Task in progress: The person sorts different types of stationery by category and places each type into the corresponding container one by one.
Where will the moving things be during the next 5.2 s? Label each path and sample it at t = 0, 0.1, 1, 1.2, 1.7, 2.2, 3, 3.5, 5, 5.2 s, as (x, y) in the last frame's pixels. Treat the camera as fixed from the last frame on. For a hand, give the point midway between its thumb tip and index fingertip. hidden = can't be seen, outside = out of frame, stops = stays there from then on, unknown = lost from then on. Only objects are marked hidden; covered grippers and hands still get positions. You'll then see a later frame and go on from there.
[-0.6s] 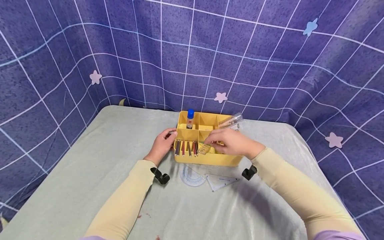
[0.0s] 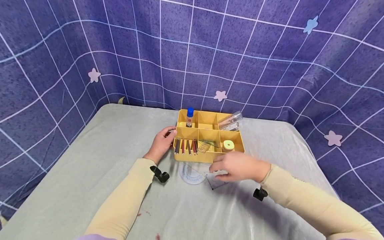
clear plastic set square: (217, 181) (217, 181) (215, 185) (218, 184) (214, 142) (206, 144) stops
clear plastic protractor: (193, 175) (193, 175) (193, 175) (193, 175) (193, 175) (193, 175) (193, 175) (193, 175) (185, 179) (186, 180)
right hand: (209, 175) (209, 180) (210, 186) (211, 182) (208, 144) (202, 142) (203, 142) (202, 132) (181, 182) (181, 184)

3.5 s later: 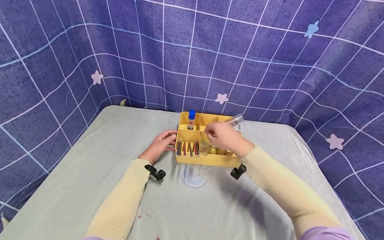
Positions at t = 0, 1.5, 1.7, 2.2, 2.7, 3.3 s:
clear plastic protractor: (193, 178) (186, 181) (187, 182) (199, 184) (212, 137) (207, 149)
right hand: (203, 134) (183, 184) (183, 186) (189, 185) (206, 138) (205, 148)

